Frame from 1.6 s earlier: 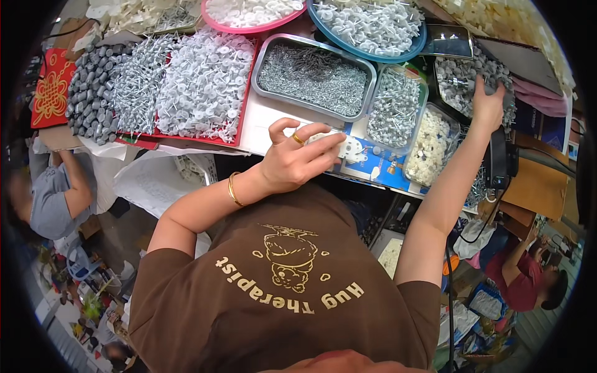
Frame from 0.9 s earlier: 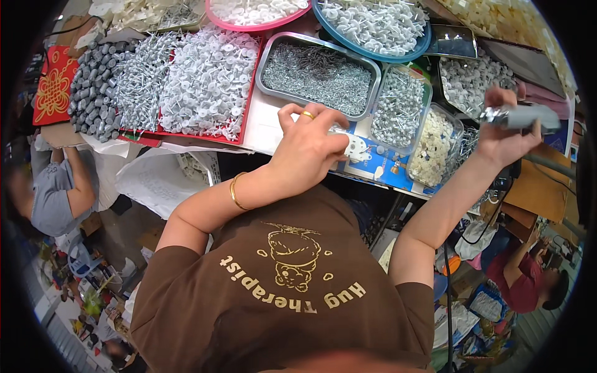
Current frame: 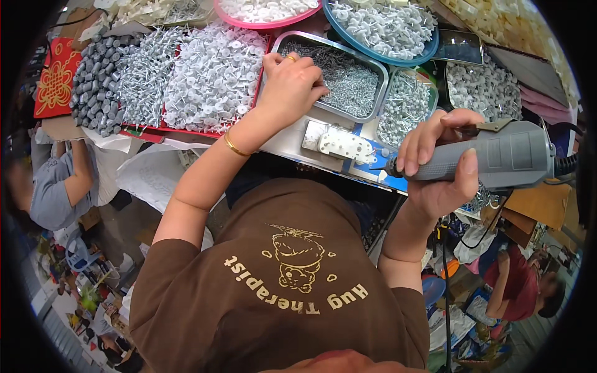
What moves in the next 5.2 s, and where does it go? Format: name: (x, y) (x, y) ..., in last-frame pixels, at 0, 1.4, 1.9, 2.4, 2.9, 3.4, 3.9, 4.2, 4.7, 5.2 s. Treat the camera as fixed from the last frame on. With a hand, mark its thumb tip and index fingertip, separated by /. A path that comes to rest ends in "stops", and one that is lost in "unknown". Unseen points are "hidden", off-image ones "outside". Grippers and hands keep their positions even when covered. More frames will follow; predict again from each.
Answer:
grey electric screwdriver: (480, 157) (455, 178) (461, 157) (435, 166) (398, 162) (421, 170) (532, 121) (495, 95) stops
assembled white plastic gearbox: (345, 145) (366, 153) (356, 149) (326, 142) (329, 142) (331, 142) (317, 154) (176, 162) hidden hidden
left hand: (324, 89)/(314, 87) (360, 163)/(368, 142) (345, 158)/(355, 135) (333, 158)/(327, 133) (330, 157)/(329, 138) (334, 158)/(334, 132) (294, 152)/(308, 128) (166, 153)/(177, 136) (167, 6)/outside (194, 37)/(187, 28)
right hand: (480, 157)/(446, 111) (442, 188)/(401, 140) (451, 168)/(408, 124) (395, 170)/(360, 121) (334, 198)/(326, 151) (377, 185)/(355, 145) (527, 105)/(525, 123) (511, 117)/(504, 111) (467, 156)/(471, 153) (495, 157)/(495, 152)

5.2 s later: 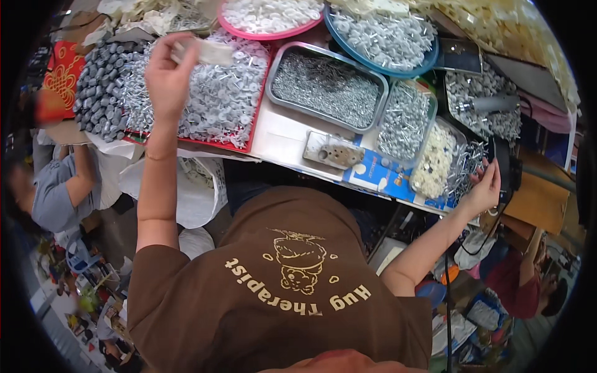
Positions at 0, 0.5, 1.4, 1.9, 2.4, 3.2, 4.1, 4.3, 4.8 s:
white plastic gearbox base: (207, 52) (344, 155) (348, 157) (346, 156) (346, 158) (342, 157) (333, 157) stops
thin metal axle: hidden hidden (371, 165) (344, 178) stops
small white plastic gear: hidden hidden hidden hidden hidden hidden hidden (242, 30) (331, 112)
white gear on metal shaft: hidden hidden hidden hidden hidden hidden (400, 64) (389, 75) (346, 115)
left hand: (198, 47)/(191, 38) (335, 150)/(332, 142) (336, 148)/(331, 148) (336, 147)/(330, 146) (228, 75)/(219, 72) (336, 150)/(336, 146) (250, 23)/(238, 25) (258, 28)/(248, 24) (316, 108)/(325, 107)
right hand: (494, 164)/(494, 159) (454, 153)/(435, 156) (394, 154)/(378, 160) (387, 144)/(393, 136) (421, 142)/(420, 140) (356, 161)/(359, 159) (407, 62)/(407, 62) (400, 86)/(398, 77) (354, 113)/(359, 111)

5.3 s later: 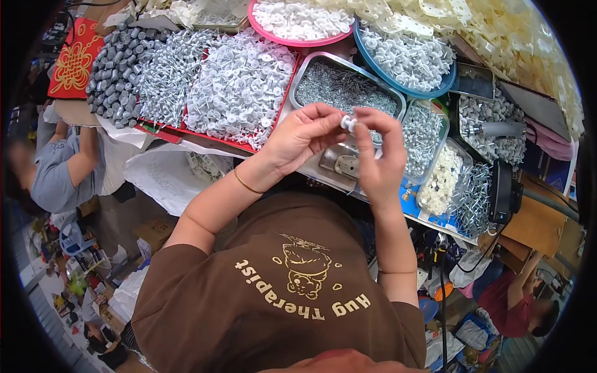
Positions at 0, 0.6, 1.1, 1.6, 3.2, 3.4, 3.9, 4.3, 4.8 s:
white plastic gearbox base: (350, 166) (366, 176) (356, 166) (356, 166) hidden (336, 157) (357, 167) stops
left hand: (333, 117)/(340, 116) (357, 170)/(357, 161) (218, 16)/(213, 15) (288, 71)/(288, 62) (332, 168)/(333, 162) (316, 153)/(318, 144) (184, 74)/(181, 71) (185, 74)/(183, 71) (223, 86)/(226, 75)
right hand: (362, 123)/(366, 120) (368, 103)/(374, 105) (375, 118)/(378, 114) (375, 122)/(377, 116) (347, 168)/(352, 160) (349, 169)/(354, 160) (450, 101)/(456, 101) (459, 105)/(466, 107) (416, 157)/(417, 154)

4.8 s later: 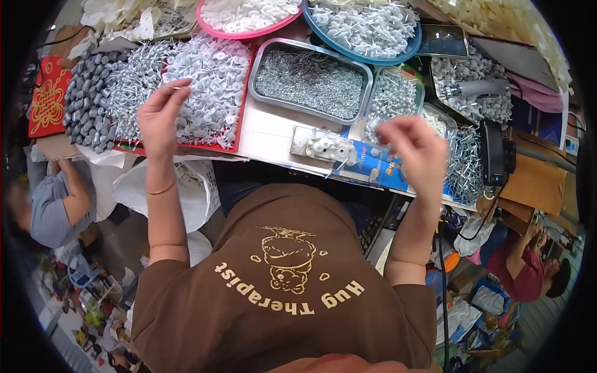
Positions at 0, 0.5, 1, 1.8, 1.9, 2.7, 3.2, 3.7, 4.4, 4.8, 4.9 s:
white perforated gearbox cover: hidden hidden hidden (390, 53) (391, 76) (421, 130) (393, 127) (359, 153) (355, 172) (389, 135) (383, 140)
grey metal flywheel: hidden hidden hidden hidden hidden (86, 103) (170, 111) (343, 150) (346, 148) (344, 152) (342, 151)
left hand: (184, 93)/(186, 82) (298, 146)/(304, 141) (312, 160)/(308, 146) (105, 104)/(98, 108) (105, 102)/(96, 111) (98, 92)/(86, 94) (347, 174)/(340, 145) (344, 164)/(340, 143) (338, 158)/(341, 145) (342, 166)/(341, 141) (328, 163)/(327, 136)
right hand: (390, 129)/(390, 125) (330, 153)/(336, 148) (358, 105)/(364, 99) (386, 66)/(394, 51) (387, 89)/(394, 67) (404, 134)/(424, 113) (373, 130)/(376, 122) (353, 153)/(356, 145) (356, 166)/(352, 153) (387, 149)/(392, 138) (380, 157)/(393, 141)

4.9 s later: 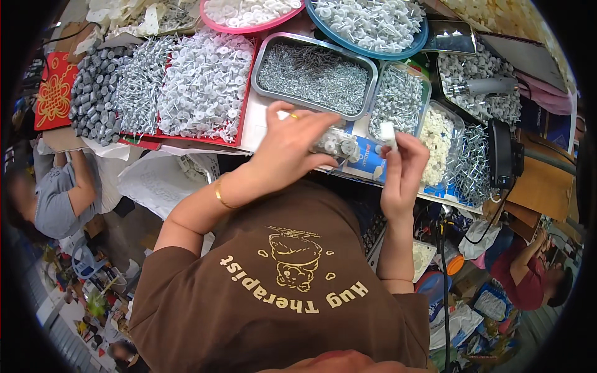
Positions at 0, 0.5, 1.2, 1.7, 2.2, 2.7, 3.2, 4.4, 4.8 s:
white perforated gearbox cover: (388, 136) (327, 143) (333, 141) (333, 140) (334, 141) (333, 142) (338, 142) stops
left hand: (332, 158)/(332, 131) (313, 153)/(310, 136) (323, 156)/(323, 133) (320, 156)/(323, 134) (322, 155)/(323, 133) (325, 164)/(332, 135) (315, 153)/(328, 130) stops
right hand: (385, 153)/(399, 137) (334, 156)/(338, 131) (350, 160)/(354, 133) (350, 160)/(354, 135) (353, 159)/(354, 134) (352, 158)/(354, 134) (351, 157)/(355, 135) (394, 151)/(394, 146) (431, 162)/(438, 165)

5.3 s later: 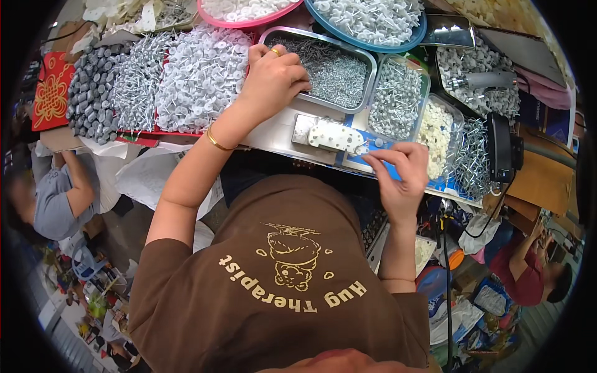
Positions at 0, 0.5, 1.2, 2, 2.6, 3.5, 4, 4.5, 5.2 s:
white perforated gearbox cover: (336, 136) (336, 136) (336, 136) (336, 136) (336, 136) (347, 141) (349, 141) (337, 137) (337, 137)
left hand: (308, 85)/(301, 83) (305, 82)/(300, 79) (308, 84)/(305, 81) (307, 139)/(308, 136) (314, 147)/(311, 142) (333, 141)/(339, 137) (334, 157)/(337, 147) (324, 94)/(326, 89) (309, 96)/(313, 92)
right hand: (374, 153)/(378, 148) (366, 111)/(373, 106) (354, 91)/(358, 88) (362, 118)/(367, 114) (342, 128)/(347, 126) (351, 93)/(356, 86) (352, 92)/(358, 90) (363, 124)/(368, 121) (479, 64)/(512, 82)

